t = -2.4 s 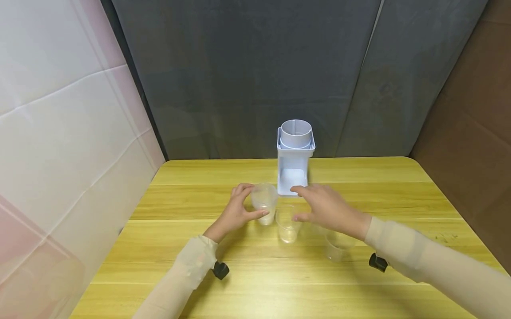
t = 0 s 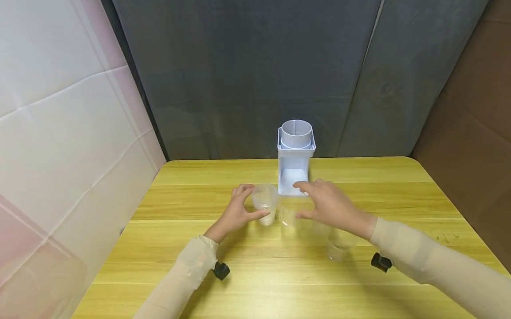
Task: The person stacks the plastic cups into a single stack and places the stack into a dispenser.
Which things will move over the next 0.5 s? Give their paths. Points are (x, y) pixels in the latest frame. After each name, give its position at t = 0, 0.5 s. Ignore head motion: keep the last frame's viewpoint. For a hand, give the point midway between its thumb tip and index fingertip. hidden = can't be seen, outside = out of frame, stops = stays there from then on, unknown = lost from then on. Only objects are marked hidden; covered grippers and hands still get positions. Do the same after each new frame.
clear plastic cup: (293, 206) (294, 186)
right hand: (284, 201) (288, 181)

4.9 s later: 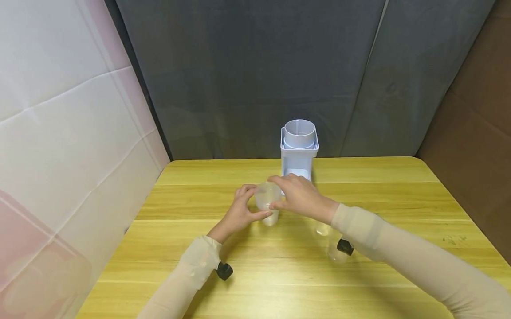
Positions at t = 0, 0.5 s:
right hand: (259, 193) (280, 186)

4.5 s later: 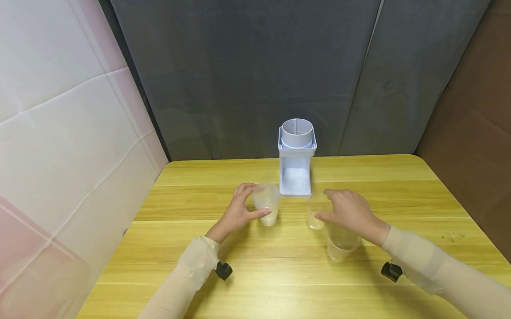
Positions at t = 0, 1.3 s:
clear plastic cup: (319, 210) (306, 182)
right hand: (309, 203) (297, 176)

